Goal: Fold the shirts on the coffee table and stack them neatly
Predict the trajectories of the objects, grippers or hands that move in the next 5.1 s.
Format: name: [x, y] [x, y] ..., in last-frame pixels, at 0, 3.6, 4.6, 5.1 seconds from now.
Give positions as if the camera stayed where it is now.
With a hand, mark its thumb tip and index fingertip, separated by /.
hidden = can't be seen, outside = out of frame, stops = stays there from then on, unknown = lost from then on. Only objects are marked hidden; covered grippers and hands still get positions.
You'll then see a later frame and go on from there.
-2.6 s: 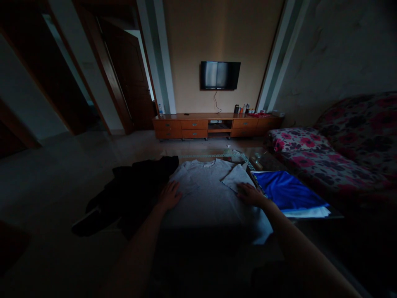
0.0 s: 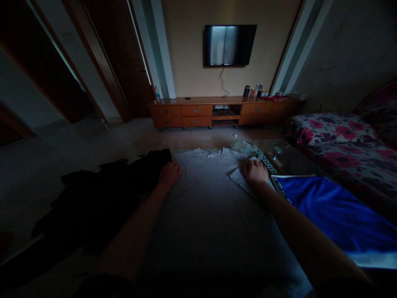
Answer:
light gray T-shirt: [212, 207] [222, 283] [219, 258] [226, 281]
left hand: [181, 167]/[181, 169] outside/[77, 291] outside outside
right hand: [245, 166]/[249, 164] outside unknown

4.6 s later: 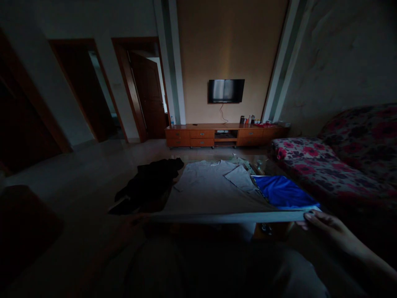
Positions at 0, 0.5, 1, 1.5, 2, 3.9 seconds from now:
light gray T-shirt: [214, 195] [216, 201] [220, 189] [218, 190] stops
left hand: [151, 217]/[153, 217] [146, 224]/[147, 224] [173, 173]/[173, 175] [179, 177]/[177, 180] [195, 183]/[195, 184] [188, 200]/[186, 189]

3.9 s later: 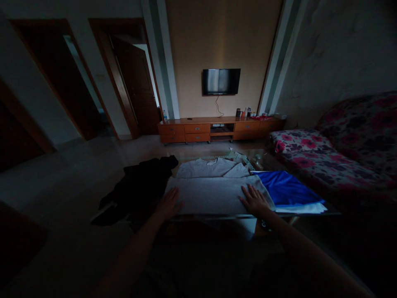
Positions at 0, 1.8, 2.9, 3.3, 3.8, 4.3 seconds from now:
left hand: [184, 204]/[181, 190] [182, 198]/[179, 188] [207, 199]/[206, 186] [187, 192]/[180, 183] [180, 192]/[173, 183] [207, 204]/[207, 193]

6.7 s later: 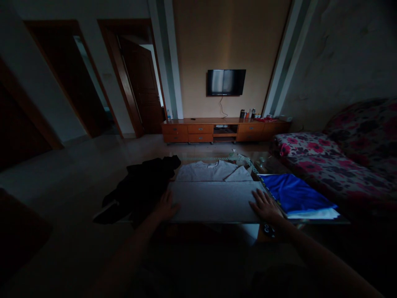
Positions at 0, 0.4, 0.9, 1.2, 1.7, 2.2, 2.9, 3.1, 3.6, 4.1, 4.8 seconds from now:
left hand: [178, 203]/[172, 193] [180, 180]/[178, 182] [184, 167]/[182, 163] unknown

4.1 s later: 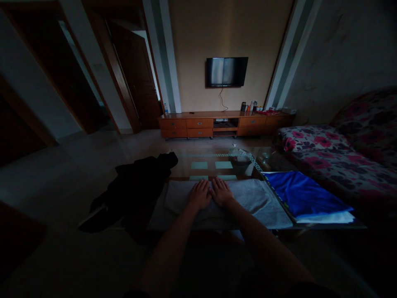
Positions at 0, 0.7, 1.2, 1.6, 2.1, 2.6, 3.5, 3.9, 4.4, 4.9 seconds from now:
left hand: [211, 193]/[210, 182] [194, 196]/[188, 182] [190, 192]/[183, 181] [185, 191]/[176, 181] [183, 191]/[177, 181] [195, 191]/[192, 183] [212, 194]/[214, 185] [211, 195]/[208, 183] [201, 192]/[198, 182] [182, 190]/[177, 181]
right hand: [210, 189]/[214, 180] [224, 193]/[225, 183] [229, 191]/[233, 181] [239, 189]/[244, 180] [244, 188]/[250, 180] [232, 191]/[239, 181] [212, 192]/[214, 182] [213, 192]/[215, 183] [223, 189]/[226, 181] [246, 187]/[252, 180]

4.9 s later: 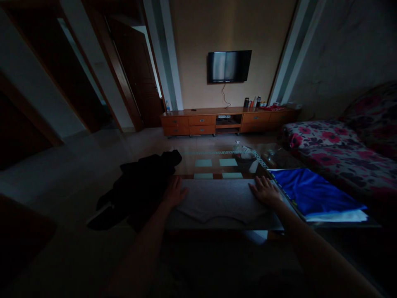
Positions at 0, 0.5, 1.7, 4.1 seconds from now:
left hand: [187, 189]/[181, 179] [198, 198]/[198, 186] [211, 205]/[210, 191] [176, 197]/[172, 194]
right hand: [252, 185]/[258, 178] [251, 187]/[257, 179] [226, 197]/[227, 186] [266, 195]/[277, 188]

